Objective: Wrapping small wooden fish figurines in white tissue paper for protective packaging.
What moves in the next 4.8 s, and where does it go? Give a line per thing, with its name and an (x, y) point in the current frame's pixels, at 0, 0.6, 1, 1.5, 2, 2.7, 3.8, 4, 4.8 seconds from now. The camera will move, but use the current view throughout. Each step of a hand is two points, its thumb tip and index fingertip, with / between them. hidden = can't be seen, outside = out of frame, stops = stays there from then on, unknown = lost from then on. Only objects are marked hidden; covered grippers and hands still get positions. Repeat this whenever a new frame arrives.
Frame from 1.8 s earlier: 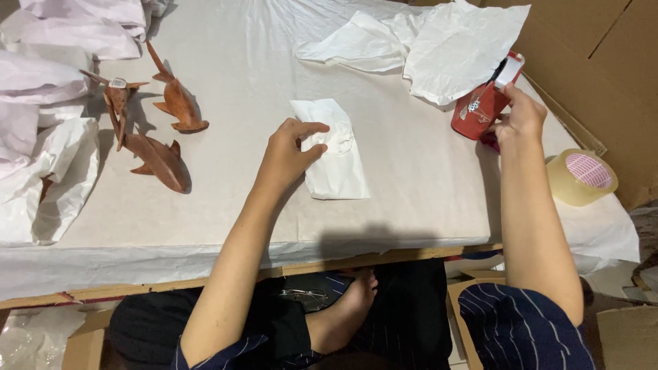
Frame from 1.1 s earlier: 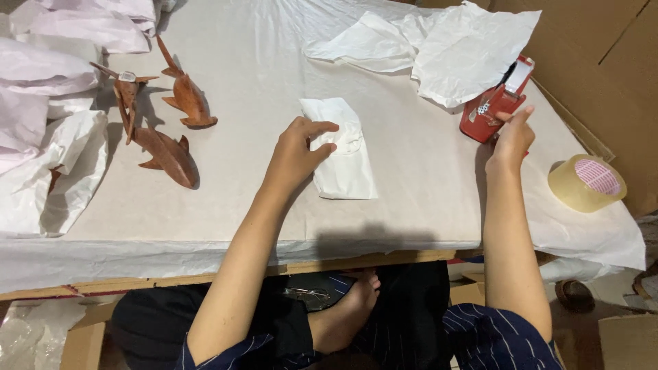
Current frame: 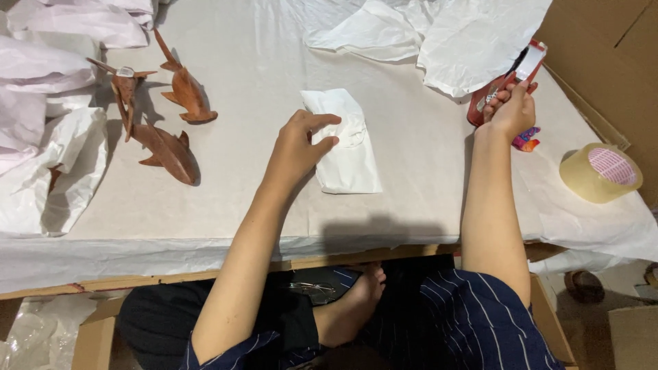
white tissue-wrapped parcel: (347, 142) (344, 141) (345, 139) (330, 127) (330, 126) (328, 123) (325, 117) (316, 112) (315, 94)
left hand: (334, 140)/(340, 120) (331, 139)/(334, 120) (334, 139)/(337, 118) (321, 122)/(318, 105) (317, 125)/(318, 105) (319, 125)/(321, 107) (314, 114)/(318, 101) (312, 112)/(307, 89) (281, 76)/(266, 78)
right hand: (524, 82)/(510, 89) (520, 83)/(508, 82) (492, 77)/(493, 82) (362, 100)/(362, 93) (344, 114)/(366, 62) (330, 118)/(348, 96) (327, 117)/(347, 75) (311, 187)/(314, 108) (382, 66)/(319, 68)

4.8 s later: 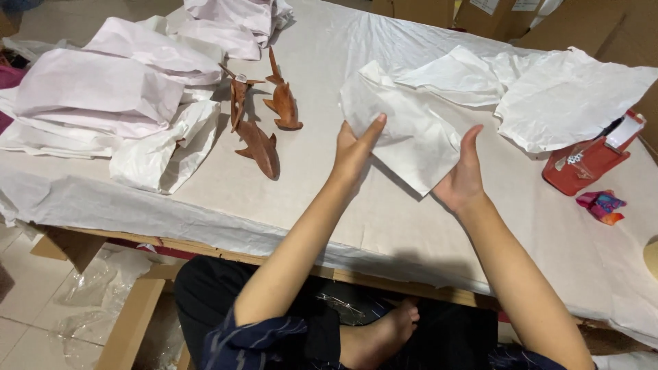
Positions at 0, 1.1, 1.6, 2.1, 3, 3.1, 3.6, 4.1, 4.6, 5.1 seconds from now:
white tissue-wrapped parcel: (401, 128) (247, 37) (264, 46) (265, 37) stops
large white tissue sheet: (569, 98) (569, 98) (569, 98) (569, 98) (565, 83) (537, 83) (498, 100) (436, 156) (413, 141) (424, 156)
wooden hammerhead shark figurine: (284, 102) (284, 102) (284, 102) (284, 102) (284, 102) (284, 102) (284, 102) (284, 102) (284, 102) (296, 88)
folded crumpled white tissue sheet: (455, 77) (455, 77) (455, 77) (475, 78) (421, 74) stops
left hand: (387, 111)/(367, 108) (195, 12)/(188, 0) (261, 35)/(261, 18) (432, 96)/(437, 87) (410, 89)/(402, 74) (425, 88)/(421, 70) (442, 82)/(451, 61) (378, 93)/(367, 85) (353, 120)/(344, 87) (309, 112)/(305, 86)
right hand: (483, 117)/(417, 108) (436, 151)/(415, 159) (426, 157)/(409, 165) (435, 152)/(417, 162) (540, 120)/(550, 111) (504, 130)/(511, 115) (538, 114)/(529, 114) (539, 117)/(550, 114) (428, 161)/(427, 141) (441, 160)/(443, 133)

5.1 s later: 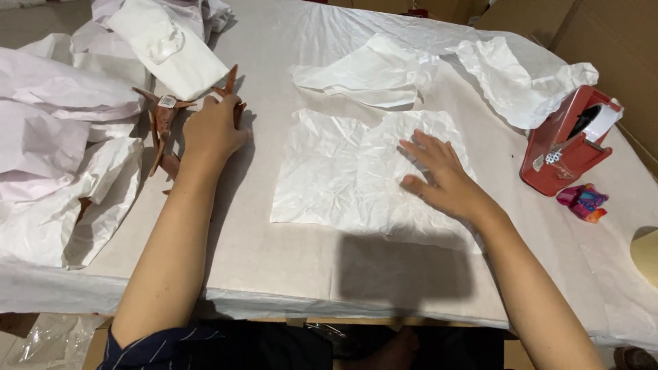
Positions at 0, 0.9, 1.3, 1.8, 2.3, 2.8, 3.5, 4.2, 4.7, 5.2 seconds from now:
large white tissue sheet: (370, 177) (370, 177) (370, 177) (370, 177) (370, 177) (393, 181) (393, 187) (390, 184) (383, 194) (382, 201)
wooden hammerhead shark figurine: (230, 103) (353, 157) (357, 162) (368, 163) (367, 162) (367, 169) (363, 171) (361, 170) (350, 170) (354, 171)
left hand: (244, 133)/(236, 103) (356, 172)/(365, 142) (336, 172)/(337, 150) (349, 166)/(357, 147) (339, 173)/(353, 151) (343, 180)/(354, 152) (337, 182)/(352, 153) (346, 177)/(349, 160) (344, 179)/(349, 159) (351, 185)/(352, 157)
right hand: (397, 181)/(398, 146) (404, 161)/(418, 120) (415, 162)/(414, 145) (455, 179)/(455, 171) (455, 191)/(476, 196) (472, 167)/(476, 132) (471, 131)/(457, 131) (476, 159)/(472, 156) (470, 176)/(455, 198) (428, 182)/(428, 162)

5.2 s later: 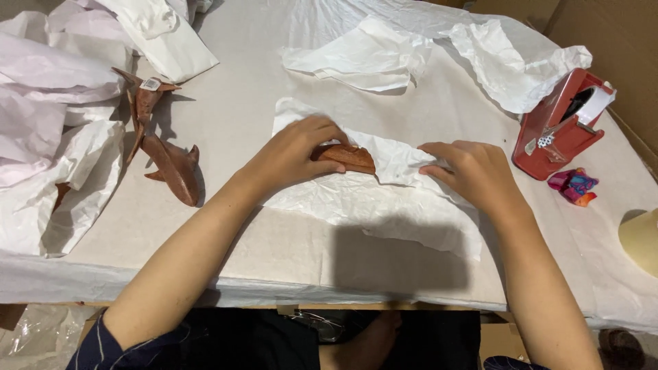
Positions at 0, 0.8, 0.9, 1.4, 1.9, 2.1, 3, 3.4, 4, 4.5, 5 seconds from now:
large white tissue sheet: (378, 189) (378, 191) (380, 191) (382, 191) (377, 186) (379, 187) (379, 191) (383, 188) (390, 179) stops
wooden hammerhead shark figurine: (350, 157) (354, 166) (354, 166) (354, 166) (354, 166) (354, 166) (363, 165) (360, 165) (365, 156) stops
left hand: (346, 173)/(348, 144) (285, 155)/(296, 149) (285, 172)/(293, 164) (294, 157)/(302, 139) (308, 140)/(310, 116) (322, 171)/(332, 153) (346, 176)/(335, 161) (349, 174)/(349, 146) (337, 169)/(338, 173) (329, 169)/(339, 152) (329, 168)/(356, 146)
right hand: (425, 170)/(425, 149) (439, 163)/(436, 152) (439, 162)/(435, 152) (440, 162)/(436, 152) (435, 160)/(431, 150) (437, 161)/(432, 150) (376, 174)/(378, 137) (367, 172)/(372, 140) (366, 166)/(369, 140) (366, 162)/(367, 144) (436, 143)/(449, 110)

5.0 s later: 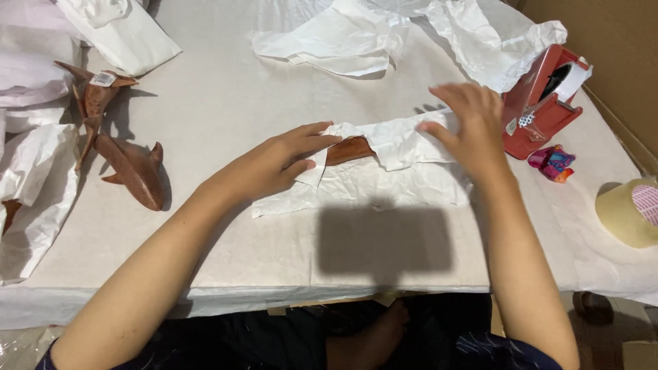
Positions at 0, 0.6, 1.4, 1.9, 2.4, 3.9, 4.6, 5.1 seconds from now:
large white tissue sheet: (370, 170) (375, 167) (368, 171) (365, 168) (372, 168) (373, 165) (357, 153) (359, 153)
wooden hammerhead shark figurine: (350, 150) (353, 151) (334, 151) (332, 150) (341, 156) (342, 159) (324, 158) (325, 157)
left hand: (312, 162)/(338, 136) (310, 169)/(342, 146) (292, 163)/(333, 134) (287, 161)/(331, 132) (293, 164)/(337, 142) stops
right hand: (420, 127)/(431, 92) (433, 131)/(441, 116) (471, 157)/(433, 139) (439, 142)/(427, 146) (454, 133)/(450, 139) (445, 150)/(437, 153) (414, 130)/(434, 115) (408, 149)/(407, 143)

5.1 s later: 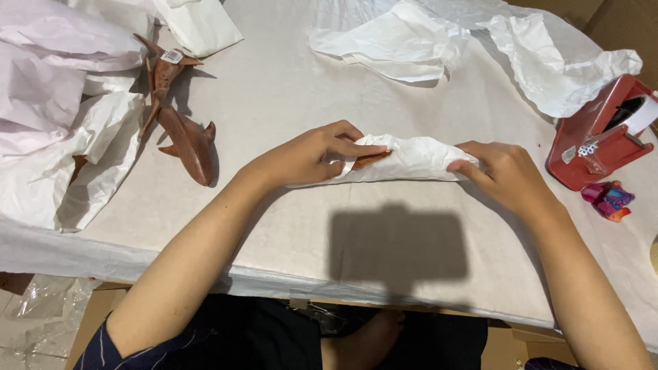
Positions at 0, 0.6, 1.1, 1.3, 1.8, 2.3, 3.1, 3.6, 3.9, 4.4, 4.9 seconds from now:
large white tissue sheet: (401, 161) (403, 163) (403, 163) (399, 167) (400, 167) (408, 164) (402, 153) (391, 154) (387, 149) (383, 160) (394, 141)
left hand: (335, 163)/(383, 150) (371, 178)/(370, 159) (359, 157)/(362, 154) (357, 156)/(361, 153) (366, 159)/(361, 159) (361, 153)/(352, 155) (357, 154)/(357, 148) (361, 155)/(359, 150) (359, 154)/(356, 149) (356, 126)/(356, 133) (325, 143)/(318, 125)
right hand: (452, 164)/(451, 157) (452, 144)/(470, 177) (420, 176)/(424, 134) (401, 179)/(406, 152) (448, 191)/(441, 160) (474, 173)/(467, 168) (459, 147)/(474, 134) (451, 154)/(467, 143) (457, 135)/(454, 131) (449, 148)/(456, 130) (466, 142)/(477, 128)

